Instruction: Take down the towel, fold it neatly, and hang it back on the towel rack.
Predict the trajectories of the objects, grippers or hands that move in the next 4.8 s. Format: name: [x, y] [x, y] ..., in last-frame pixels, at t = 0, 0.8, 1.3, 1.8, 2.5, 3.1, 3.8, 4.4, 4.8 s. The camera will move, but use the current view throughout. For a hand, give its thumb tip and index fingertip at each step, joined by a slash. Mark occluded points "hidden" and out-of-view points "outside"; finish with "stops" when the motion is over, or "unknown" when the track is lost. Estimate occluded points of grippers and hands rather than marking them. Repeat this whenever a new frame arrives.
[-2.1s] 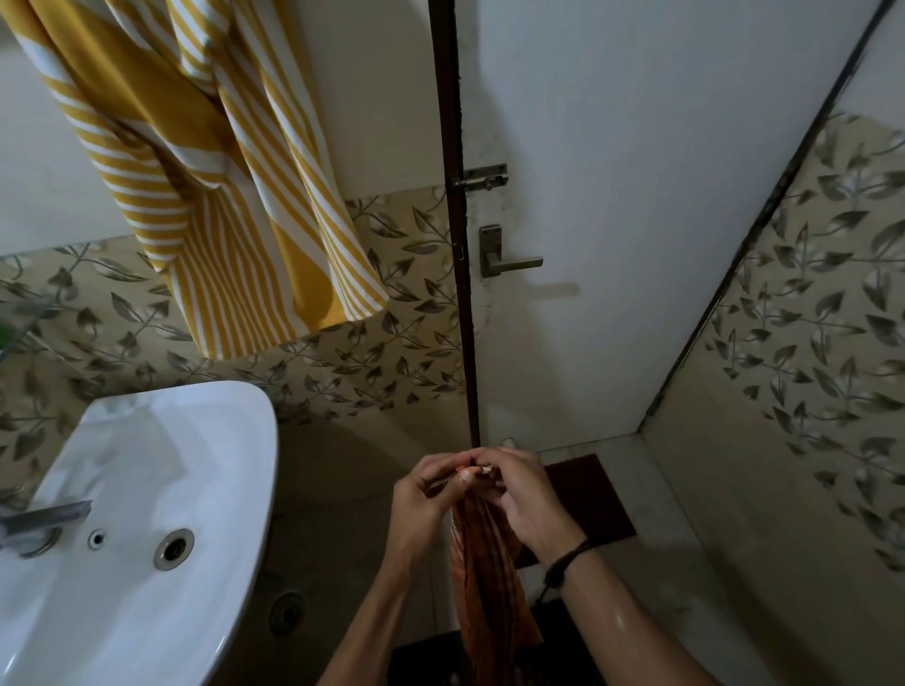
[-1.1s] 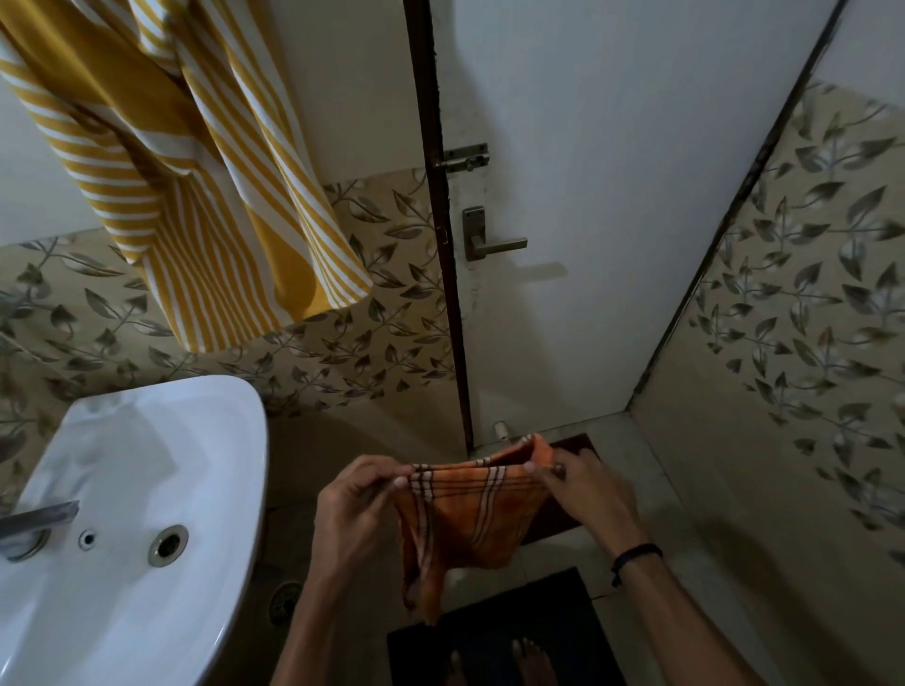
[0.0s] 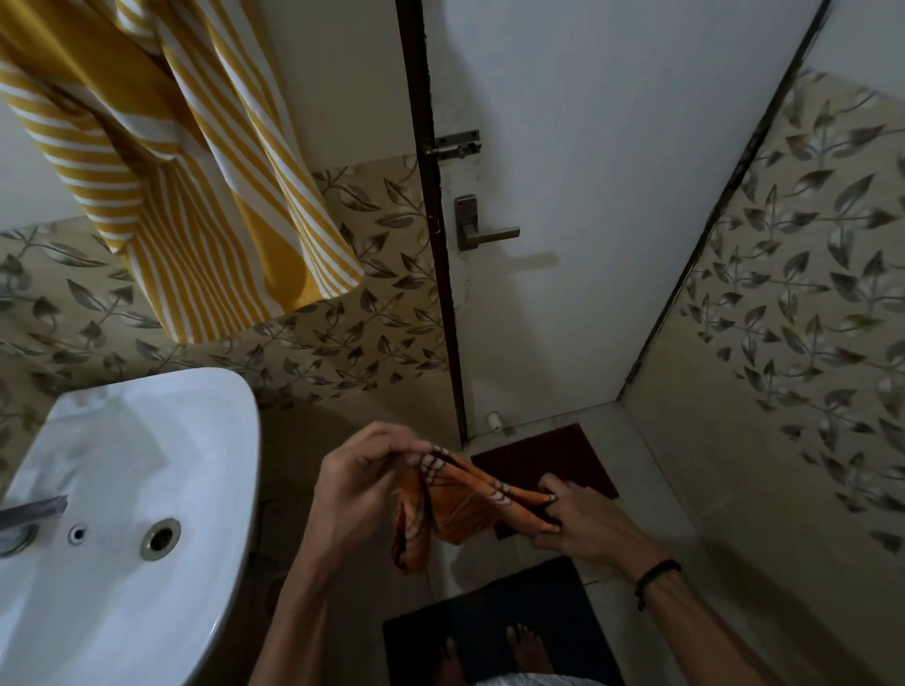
orange plaid towel: [460, 502] [490, 517] [458, 479] [454, 497] [432, 486] [433, 455] [458, 471] [449, 486] [446, 470]
left hand: [409, 461]/[425, 450] [343, 435]/[355, 416] [342, 450]/[367, 423] [360, 491]/[380, 472] [392, 445]/[406, 439] [344, 435]/[365, 418] [336, 438]/[349, 425] [428, 430]/[439, 412] [302, 427]/[312, 407]
right hand: [530, 543]/[539, 522] [555, 459]/[572, 466] [562, 444]/[552, 438] [536, 509]/[539, 508] [529, 481]/[531, 479] [548, 451]/[553, 440] [528, 414]/[537, 414] [452, 420]/[439, 410] [535, 415]/[527, 413]

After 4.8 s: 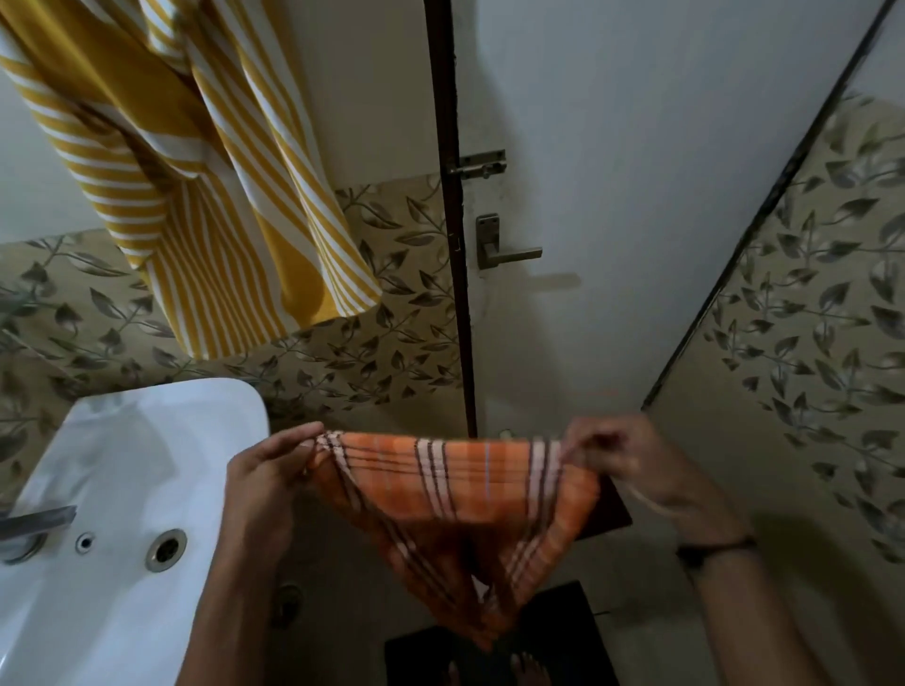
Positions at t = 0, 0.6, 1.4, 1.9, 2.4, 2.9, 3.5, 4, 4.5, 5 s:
orange plaid towel: [460, 509] [455, 531] [475, 520] [466, 528] [472, 513] [463, 506] [495, 505] [511, 467] [480, 506] [452, 462]
left hand: [312, 454]/[324, 433] [447, 485]/[446, 471] [446, 474]/[457, 456] [404, 459]/[403, 426] [419, 459]/[422, 447] [431, 450]/[442, 441] [434, 438]/[411, 385] [467, 408]/[481, 407] [457, 462]/[465, 449] [428, 448]/[428, 425]
right hand: [556, 455]/[549, 454] [462, 475]/[455, 468] [511, 451]/[503, 385] [494, 470]/[496, 439] [513, 497]/[510, 458] [525, 495]/[529, 466] [514, 459]/[534, 457] [547, 491]/[533, 461] [539, 454]/[527, 435] [518, 428]/[502, 423]

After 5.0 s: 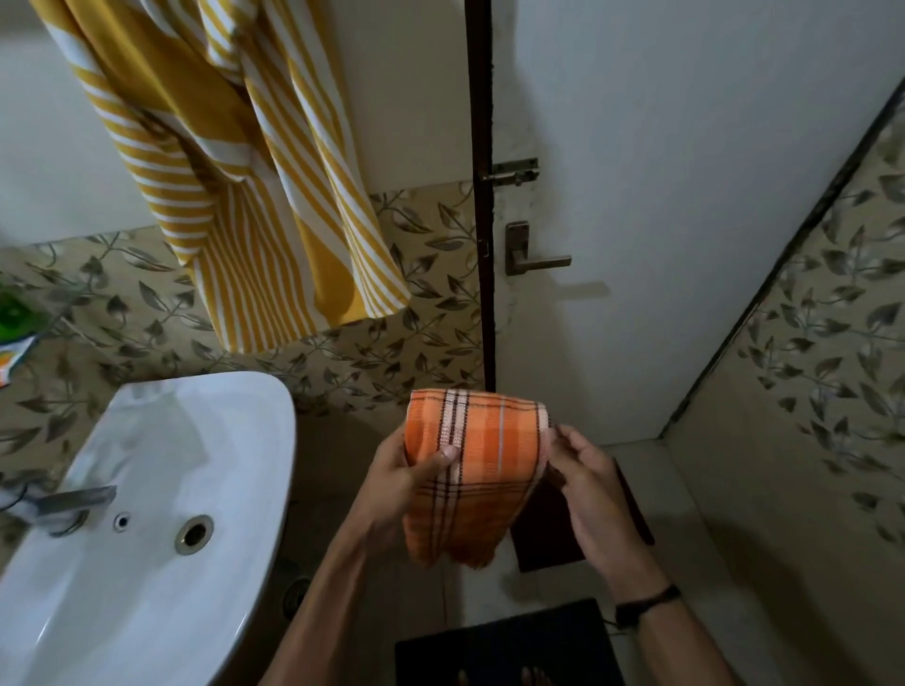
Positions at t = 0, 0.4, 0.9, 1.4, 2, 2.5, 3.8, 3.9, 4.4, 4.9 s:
orange plaid towel: [474, 467] [508, 506] [473, 509] [486, 531] [466, 472] [470, 504] [492, 461] [486, 449] [473, 435] [421, 385]
left hand: [450, 451]/[451, 429] [463, 486]/[404, 411] [449, 473]/[400, 402] [456, 499]/[423, 425] [421, 466]/[414, 417] [422, 433]/[411, 406] [499, 446]/[436, 377] [531, 449]/[445, 370] [468, 428]/[442, 368] [398, 385]/[383, 412]
right hand: [541, 437]/[525, 431] [539, 425]/[525, 428] [523, 484]/[553, 439] [529, 465]/[545, 433] [522, 447]/[529, 425] [515, 445]/[522, 412] [461, 348]/[462, 332] [459, 346]/[460, 334] [461, 342]/[465, 329] [429, 367]/[434, 355]

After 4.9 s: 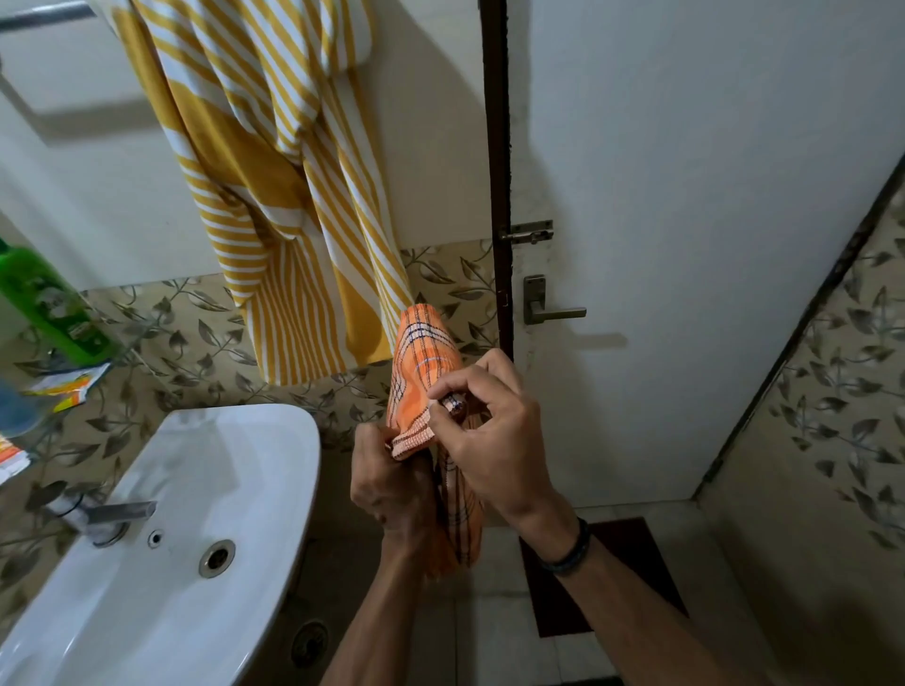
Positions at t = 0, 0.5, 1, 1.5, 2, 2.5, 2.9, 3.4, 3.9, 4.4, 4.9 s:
orange plaid towel: [428, 417] [463, 502] [449, 480] [440, 476] [442, 493] [438, 477] [444, 471] [434, 437] [432, 446] [447, 440] [382, 407]
left hand: [410, 418]/[396, 442] [393, 410]/[388, 387] [423, 390]/[411, 389] [399, 387]/[382, 383] [381, 398]/[362, 391] [406, 408]/[380, 394] [378, 376]/[339, 378] [402, 420]/[393, 388] [367, 387]/[376, 378] [459, 405]/[408, 361] [330, 374]/[338, 346]
right hand: [433, 400]/[438, 389] [453, 403]/[462, 397] [531, 398]/[559, 389] [476, 493]/[488, 476] [487, 492]/[484, 474] [484, 474]/[475, 440] [480, 452]/[491, 410] [462, 397]/[460, 371] [465, 357]/[453, 343] [416, 363]/[420, 341] [405, 343]/[422, 296]

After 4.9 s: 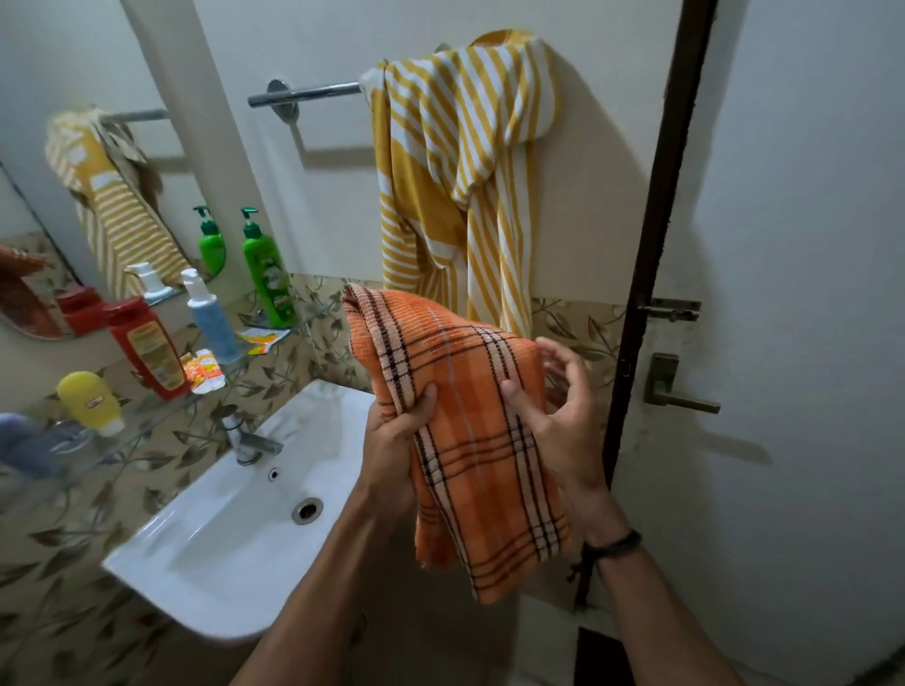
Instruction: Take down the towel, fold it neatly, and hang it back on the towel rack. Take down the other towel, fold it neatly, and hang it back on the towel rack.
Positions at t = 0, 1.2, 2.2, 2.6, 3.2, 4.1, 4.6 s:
orange plaid towel: [467, 431] [334, 155] [359, 173] [354, 183] [358, 188] [357, 180] [327, 164]
yellow and white striped towel: [455, 191] [455, 191] [455, 191] [455, 191] [455, 191] [455, 191] [436, 184]
left hand: [433, 389]/[447, 368] [225, 69]/[232, 53] [303, 102]/[294, 66] [308, 140]/[287, 68] [304, 148]/[275, 48] [302, 149]/[277, 56] [368, 106]/[370, 94]
right hand: [503, 383]/[531, 345] [308, 71]/[281, 36] [288, 48]/[306, 55] [265, 47]/[305, 76] [263, 47]/[296, 88] [267, 66]/[291, 59] [445, 114]/[446, 53]

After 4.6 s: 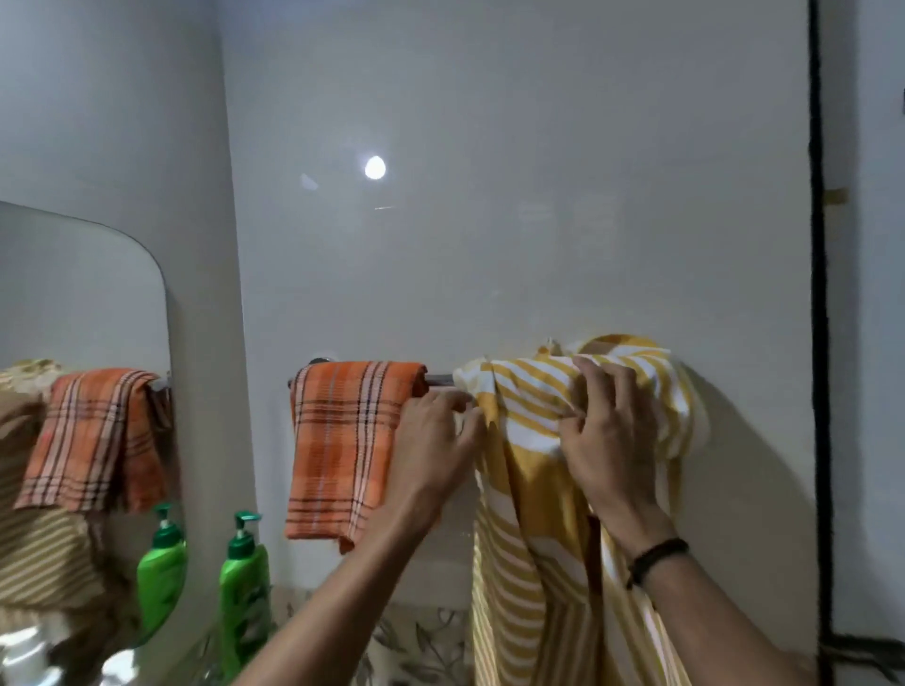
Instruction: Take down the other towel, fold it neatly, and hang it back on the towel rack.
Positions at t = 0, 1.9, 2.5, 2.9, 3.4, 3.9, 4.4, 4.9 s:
yellow and white striped towel: [559, 502] outside outside outside outside outside outside outside
left hand: [480, 413]/[474, 396] [673, 593]/[675, 581] outside outside outside outside outside outside
right hand: [577, 423]/[581, 363] outside outside outside outside outside outside outside

